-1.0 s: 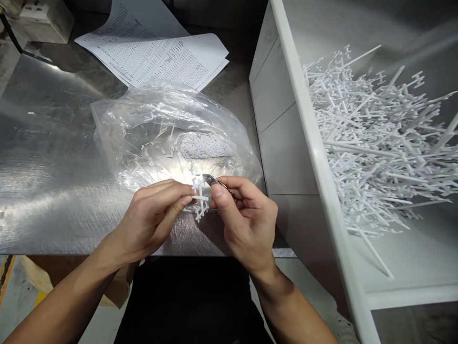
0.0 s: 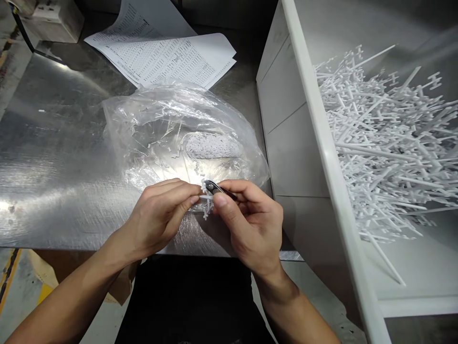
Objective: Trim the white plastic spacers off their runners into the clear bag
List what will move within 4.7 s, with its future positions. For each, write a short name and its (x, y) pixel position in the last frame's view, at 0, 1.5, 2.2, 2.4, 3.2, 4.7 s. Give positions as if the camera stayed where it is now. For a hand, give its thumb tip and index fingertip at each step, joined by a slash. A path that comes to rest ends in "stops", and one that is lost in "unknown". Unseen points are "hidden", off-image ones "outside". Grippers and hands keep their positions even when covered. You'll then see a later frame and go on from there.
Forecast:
metal nail clipper: (214, 188) (219, 184) (211, 204) (209, 205) (209, 196) (214, 192)
white plastic runner with spacers: (207, 198) (207, 193) (198, 185) stops
left hand: (198, 193)/(202, 203) (194, 190)/(202, 196) (187, 186)/(195, 187) stops
right hand: (210, 193)/(213, 190) (221, 185)/(221, 188) (207, 209)/(210, 208) (205, 211)/(209, 209) (210, 195)/(210, 200) (213, 192)/(212, 196)

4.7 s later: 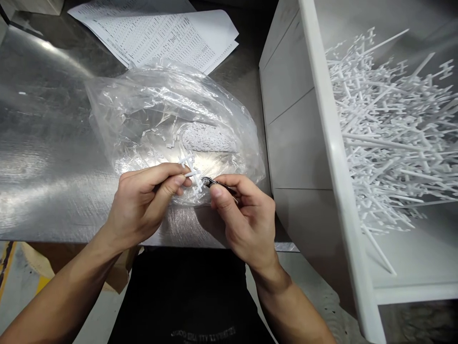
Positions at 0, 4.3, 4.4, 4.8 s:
metal nail clipper: (211, 183) hidden hidden (197, 239)
white plastic runner with spacers: (195, 176) hidden hidden (165, 228)
left hand: (181, 177)/(191, 175) (243, 281)/(252, 267) (252, 305)/(258, 279) (176, 240)/(185, 216)

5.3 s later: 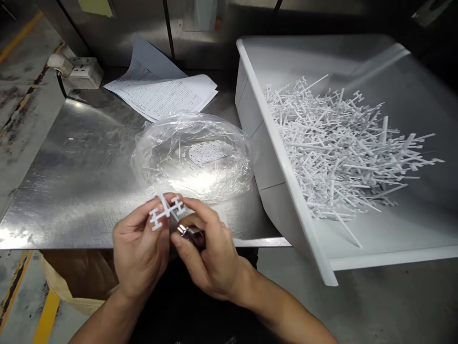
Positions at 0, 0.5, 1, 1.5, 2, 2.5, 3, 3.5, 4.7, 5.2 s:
metal nail clipper: (189, 233) (224, 180) (218, 176) (211, 181) (211, 179) (210, 183) (208, 185) (207, 181) (210, 185) (208, 190)
white plastic runner with spacers: (166, 210) (194, 186) (199, 187) (201, 190) (203, 190) (204, 192) (204, 193) (204, 193) (198, 181) (198, 183)
left hand: (169, 203)/(169, 197) (195, 186)/(192, 185) (199, 191)/(196, 192) (200, 194)/(200, 194) (202, 192)/(203, 195) (201, 191)/(205, 195) (201, 191)/(206, 198) (200, 191)/(204, 196) (195, 182)/(194, 180) (195, 181)/(194, 181)
right hand: (176, 234)/(174, 200) (222, 187)/(223, 177) (214, 180)/(216, 177) (208, 186)/(208, 185) (211, 181)/(213, 189) (207, 188)/(208, 189) (207, 190)/(207, 190) (208, 183)/(210, 190) (210, 187)/(212, 193) (208, 193)/(209, 197)

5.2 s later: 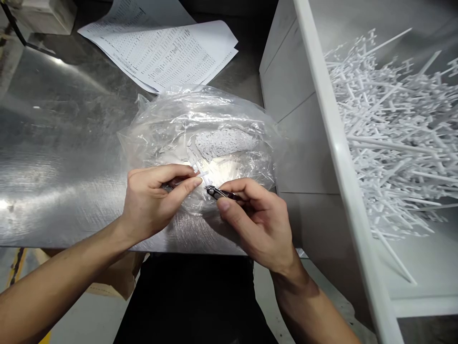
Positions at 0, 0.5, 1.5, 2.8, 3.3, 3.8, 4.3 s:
metal nail clipper: (217, 193) (216, 189) (226, 181) (222, 185) (229, 187) (223, 189) (221, 194)
white plastic runner with spacers: (203, 180) (204, 178) (211, 193) (214, 195) (208, 180) stops
left hand: (198, 176)/(197, 177) (200, 177)/(199, 178) (208, 194)/(215, 204) (211, 192)/(210, 204) (202, 179)/(206, 183) (200, 179)/(204, 186) (199, 176)/(204, 180)
right hand: (216, 197)/(217, 203) (219, 190)/(219, 198) (223, 186)/(225, 186) (223, 189)/(222, 192) (232, 186)/(233, 195) (223, 192)/(225, 197) (222, 196)/(224, 201)

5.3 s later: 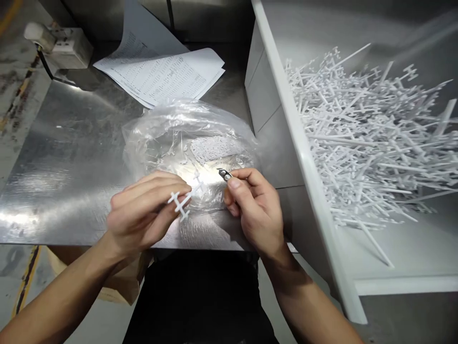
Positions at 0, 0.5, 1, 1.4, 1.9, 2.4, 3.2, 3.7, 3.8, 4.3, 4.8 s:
metal nail clipper: (226, 176) (222, 195) (212, 200) (205, 205) (235, 188) (218, 195) (218, 182) (213, 178) (213, 177) (215, 181) (215, 183)
white plastic runner with spacers: (179, 204) (72, 294) hidden hidden hidden hidden hidden hidden hidden hidden hidden
white plastic runner with spacers: hidden hidden hidden outside (197, 191) (208, 203) (214, 196) (212, 193) (211, 194) (209, 195) (209, 198)
left hand: (183, 198)/(196, 197) (83, 292)/(76, 284) (359, 254)/(330, 240) unknown
right hand: (226, 177)/(225, 180) (219, 204)/(221, 190) (204, 212)/(203, 204) (196, 213)/(198, 195) (235, 195)/(228, 188) (219, 200)/(219, 196) (219, 179)/(222, 191) (214, 175)/(219, 188) (215, 175)/(219, 188) (215, 179)/(219, 187) (215, 182)/(216, 187)

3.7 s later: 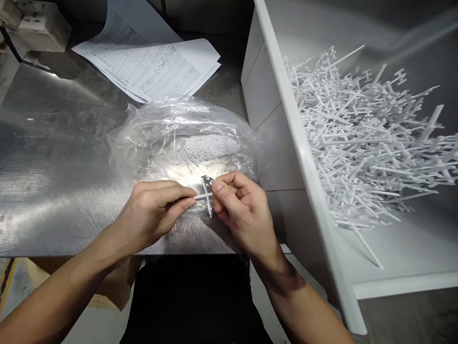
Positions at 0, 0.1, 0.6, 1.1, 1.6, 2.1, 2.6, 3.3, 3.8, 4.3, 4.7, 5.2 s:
metal nail clipper: (209, 181) (210, 179) (211, 183) (211, 185) (213, 182) (215, 191) (212, 193) (215, 190) (209, 193) (218, 187) (218, 182) (216, 183)
white plastic runner with spacers: (208, 196) (207, 197) (204, 198) (204, 201) (201, 197) (195, 184) (194, 184) (197, 178) (198, 178) (198, 178) (203, 194) (204, 199)
left hand: (197, 199)/(201, 200) (196, 199)/(200, 200) (192, 202)/(198, 201) (191, 205)/(202, 203) (191, 201)/(198, 199) (185, 190)/(186, 189) (184, 189)/(186, 186) (187, 184)/(189, 183) (189, 183)/(190, 184) (187, 180)/(191, 183) (190, 193)/(198, 197) (191, 197)/(198, 204)
right hand: (211, 177)/(215, 191) (212, 177)/(215, 191) (212, 182)/(215, 190) (211, 184)/(212, 190) (216, 182)/(216, 190) (215, 189)/(219, 195) (213, 192)/(217, 198) (215, 190)/(216, 196) (211, 193)/(212, 203) (221, 185)/(220, 194) (218, 185)/(219, 183) (218, 185)/(216, 186)

